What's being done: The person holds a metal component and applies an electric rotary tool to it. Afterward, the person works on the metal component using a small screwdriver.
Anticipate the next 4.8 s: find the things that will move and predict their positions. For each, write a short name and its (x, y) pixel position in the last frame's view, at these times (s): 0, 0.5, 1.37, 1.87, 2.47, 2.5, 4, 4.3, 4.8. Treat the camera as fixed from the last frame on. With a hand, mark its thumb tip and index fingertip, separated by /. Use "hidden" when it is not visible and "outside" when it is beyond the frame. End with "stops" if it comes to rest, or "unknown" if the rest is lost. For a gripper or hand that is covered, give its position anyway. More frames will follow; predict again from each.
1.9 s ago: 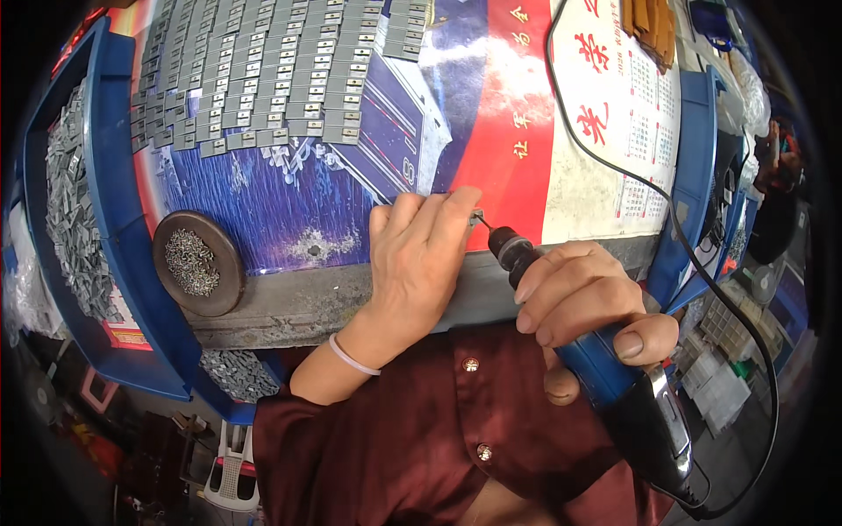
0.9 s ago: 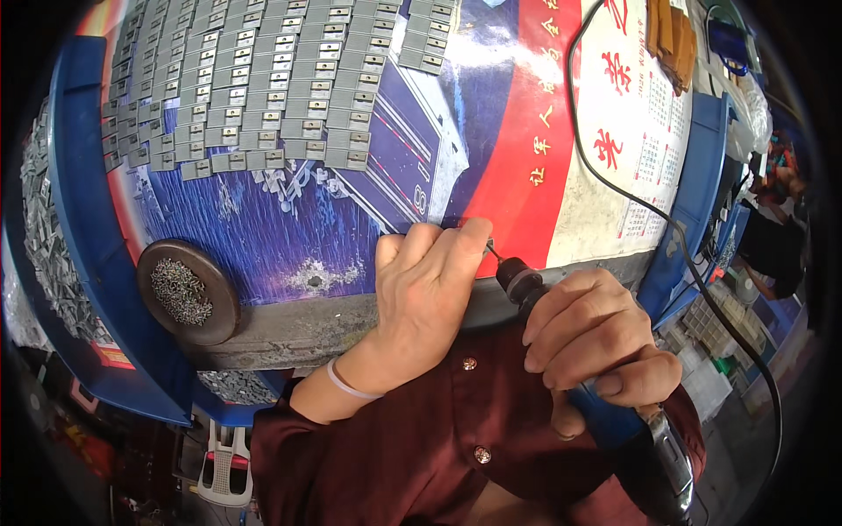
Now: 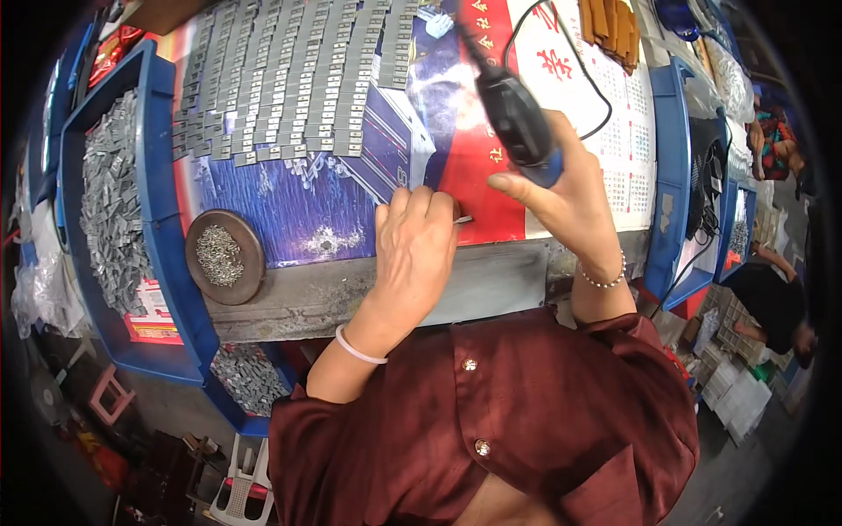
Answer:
blue and black electric rotary tool: (526, 138) (492, 147) (515, 177) (509, 183) (541, 178) stops
small grey metal component: (463, 220) (424, 246) (440, 258) (449, 263) hidden hidden hidden hidden hidden
left hand: (450, 224)/(451, 213) (420, 250)/(416, 233) (439, 266)/(439, 250) (442, 266)/(449, 255) (452, 246)/(458, 240) (461, 245)/(466, 239) (509, 252)/(513, 222) (473, 256)/(474, 242) (448, 243)/(448, 240)
right hand: (489, 180)/(522, 124) (483, 178)/(508, 132) (512, 200)/(532, 160) (504, 208)/(523, 168) (622, 176)/(632, 154) (622, 178)/(631, 154) (190, 282)/(187, 273) (224, 336)/(202, 330) (731, 214)/(726, 201)

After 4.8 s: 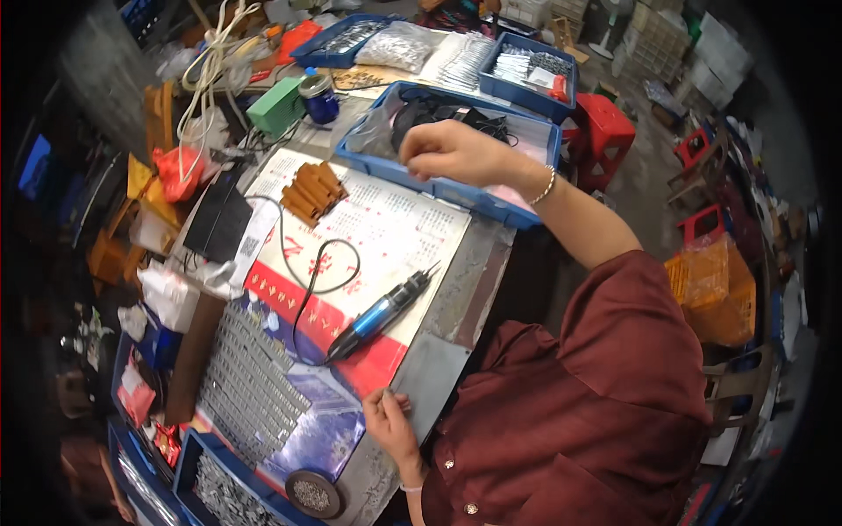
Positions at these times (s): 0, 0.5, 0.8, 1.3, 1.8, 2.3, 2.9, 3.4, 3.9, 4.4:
small grey metal component: hidden hidden hidden (423, 345) (407, 351) (383, 386) (378, 387) (375, 391) stops
small yellow-handled screwdriver: hidden (446, 196) (438, 199) (438, 202) (447, 241) (403, 369) (395, 374) (394, 379) (388, 378) (380, 382)
left hand: (385, 393)/(388, 390) (384, 383)/(388, 383) (405, 362)/(408, 363) (421, 348)/(420, 341) (408, 355)/(408, 343) (384, 387)/(384, 377) (382, 389)/(377, 380) (380, 396)/(371, 390) stops
right hand: (410, 174)/(404, 175) (445, 187)/(431, 185) (444, 199)/(446, 199) (434, 206)/(445, 212) (454, 245)/(434, 240) (425, 368)/(398, 365) (417, 373)/(395, 367) (402, 384)/(398, 383) (407, 382)/(406, 377) (394, 371)/(397, 362)

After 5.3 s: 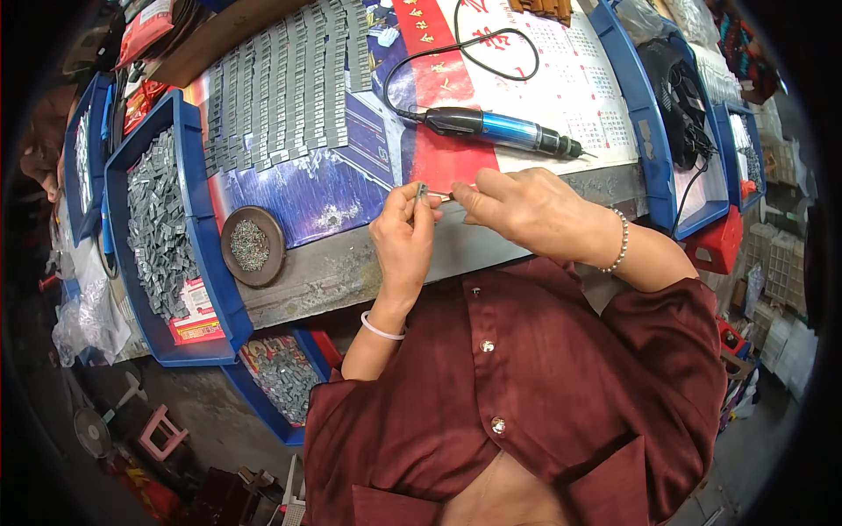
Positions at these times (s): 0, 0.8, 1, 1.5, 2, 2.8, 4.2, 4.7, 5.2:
small grey metal component: (421, 191) (423, 189) (423, 186) (397, 184) (421, 182) (467, 227) (475, 239) (499, 242) (513, 237)
small yellow-handled screwdriver: (454, 196) (464, 182) (466, 178) (466, 176) (470, 194) (491, 155) stops
left hand: (421, 198)/(423, 188) (425, 193)/(424, 185) (423, 193)/(424, 183) (398, 191)/(405, 180) (416, 186)/(427, 174) (461, 228)/(469, 216) (472, 249)/(473, 225) (489, 254)/(496, 234) (495, 250)/(513, 233)
right hand: (480, 220)/(479, 196) (498, 191)/(482, 179) (482, 185)/(472, 173) (471, 189)/(473, 174) (472, 204)/(475, 192) (469, 177)/(429, 197) (503, 237)/(483, 226) (506, 242)/(495, 225) (516, 250)/(505, 224)

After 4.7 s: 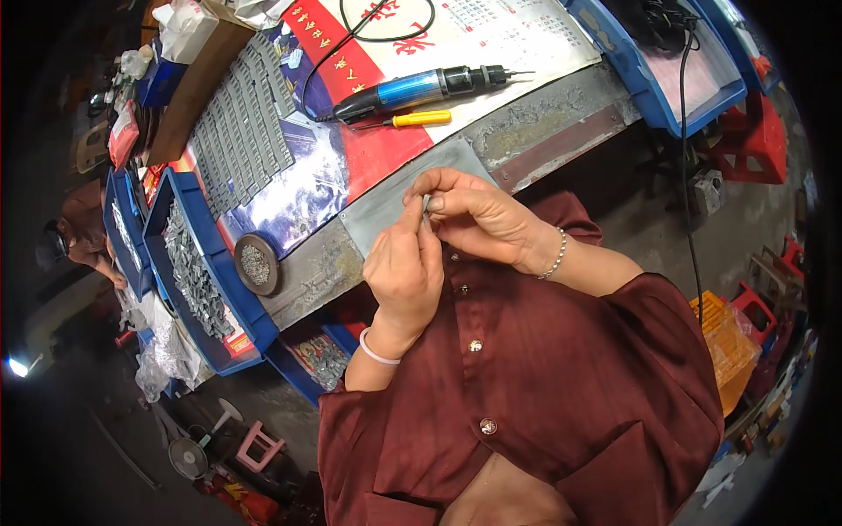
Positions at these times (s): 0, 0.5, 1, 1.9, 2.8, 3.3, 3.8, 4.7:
small grey metal component: (425, 205) (438, 196) (422, 194) (414, 197) (385, 237) (356, 224) (391, 202) (394, 191)
left hand: (421, 220)/(416, 198) (430, 214)/(432, 192) (421, 208)/(419, 189) (411, 208)/(412, 190) (380, 248)/(380, 232) (350, 234)/(352, 221) (386, 211)/(376, 188) (375, 222)/(365, 190)
right hand: (432, 203)/(417, 190) (446, 208)/(422, 185) (452, 166)/(420, 177) (595, 173)/(592, 167) (560, 164)/(561, 161) (493, 202)/(492, 193) (386, 204)/(370, 189) (379, 178)/(362, 169)

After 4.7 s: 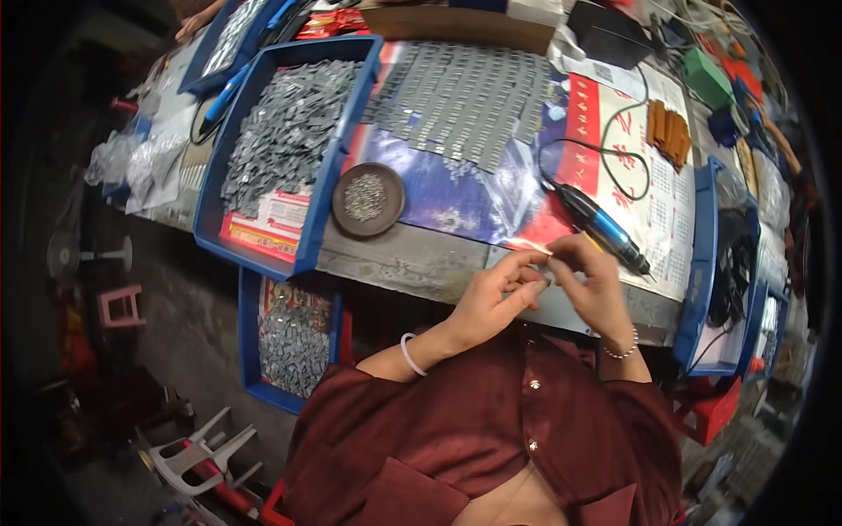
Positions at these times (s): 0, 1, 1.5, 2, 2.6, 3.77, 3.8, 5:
blue and black electric rotary tool: (603, 227) (599, 221) (603, 222) (603, 222) (603, 222) (601, 217) (604, 214) (618, 202)
small grey metal component: (546, 272) (238, 219) (252, 218) (266, 218) stops
small yellow-handled screwdriver: (591, 241) (591, 241) (580, 228) (576, 238) (574, 236) hidden hidden hidden
left hand: (533, 285)/(537, 255) (245, 217)/(235, 213) (525, 230)/(527, 220) (540, 227)/(543, 220) (350, 199)/(345, 197) (301, 209)/(302, 204) (292, 207)/(291, 202) (297, 243)/(297, 244)
right hand: (561, 262)/(559, 246) (615, 233)/(621, 218) (587, 254)/(587, 245) (588, 249)/(586, 235) (587, 247)/(586, 239) (589, 220)/(603, 189) (598, 219)/(614, 189) (611, 226)/(624, 191)

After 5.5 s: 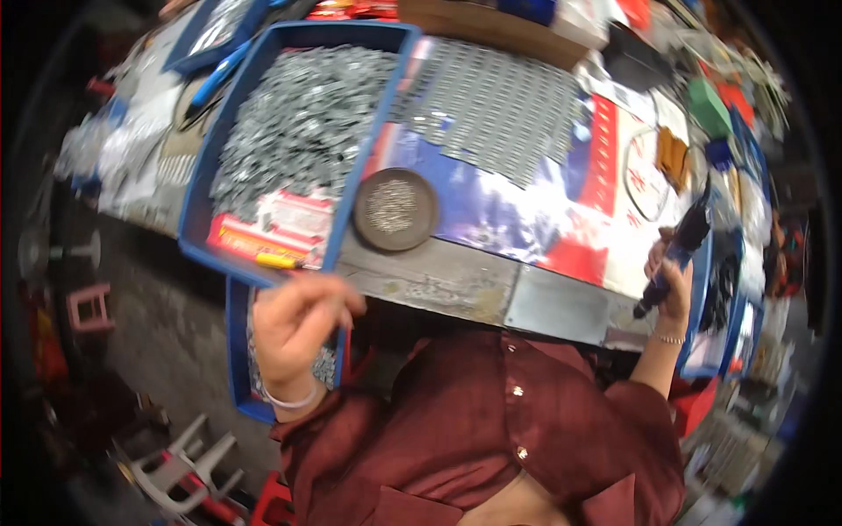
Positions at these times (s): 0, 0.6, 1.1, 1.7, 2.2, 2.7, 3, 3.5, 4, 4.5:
blue and black electric rotary tool: (676, 255) (662, 244) (684, 207) (655, 231) (650, 314) (690, 314) (687, 314) (684, 319) (680, 313) (674, 310)
left hand: (327, 288)/(332, 280) (645, 307)/(656, 212) (718, 255)/(703, 218) (660, 292)/(659, 247) (613, 344)/(649, 267) (399, 227)/(395, 210) (386, 210)/(381, 201) (380, 206)/(376, 205) (369, 201)/(363, 201) (347, 196)/(352, 185)
right hand: (663, 261)/(661, 228) (650, 266)/(659, 221) (561, 356)/(533, 288) (561, 391)/(552, 349) (625, 331)/(639, 264) (694, 327)/(708, 276) (685, 329)/(701, 273) (678, 333)/(690, 279) (640, 314)/(660, 269) (636, 312)/(655, 269)

